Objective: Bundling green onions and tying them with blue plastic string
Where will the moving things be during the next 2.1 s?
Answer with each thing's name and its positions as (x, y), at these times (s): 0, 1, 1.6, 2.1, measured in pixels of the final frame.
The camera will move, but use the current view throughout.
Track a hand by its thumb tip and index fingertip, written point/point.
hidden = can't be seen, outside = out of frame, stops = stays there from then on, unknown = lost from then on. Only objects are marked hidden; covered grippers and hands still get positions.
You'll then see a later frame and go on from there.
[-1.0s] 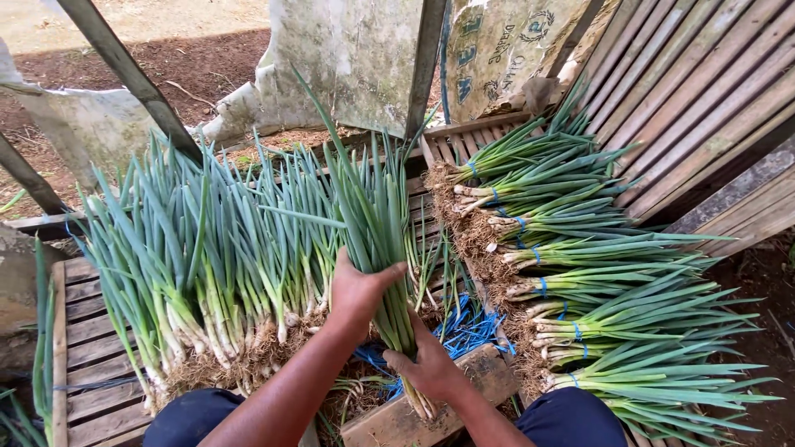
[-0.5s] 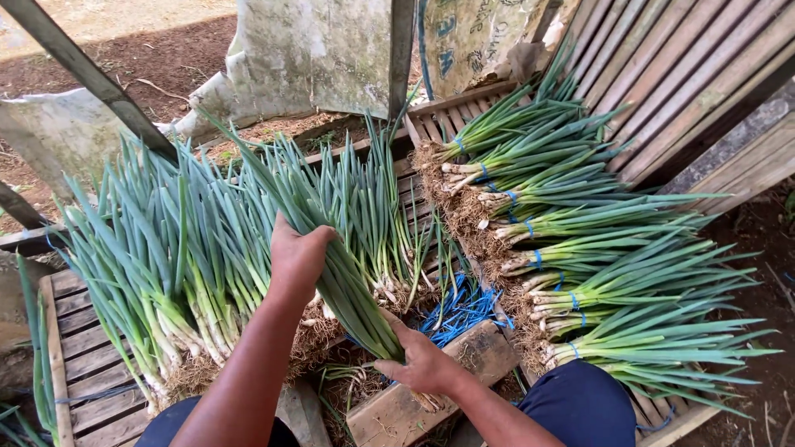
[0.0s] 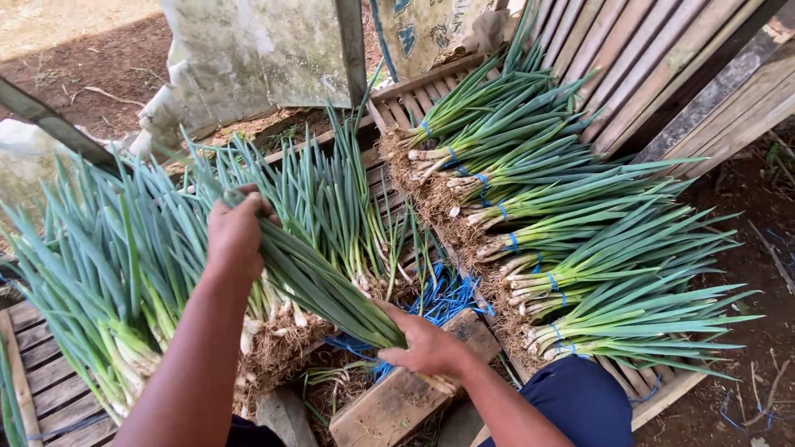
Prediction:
tied bundle of green onions: (304, 273) (514, 141) stops
left hand: (260, 198)/(256, 189) (317, 274)/(324, 260) (395, 394)/(386, 381) (364, 433)/(357, 390)
right hand: (382, 355)/(370, 293) (478, 149)/(497, 166) (447, 215)/(464, 212) (470, 209)/(473, 212)

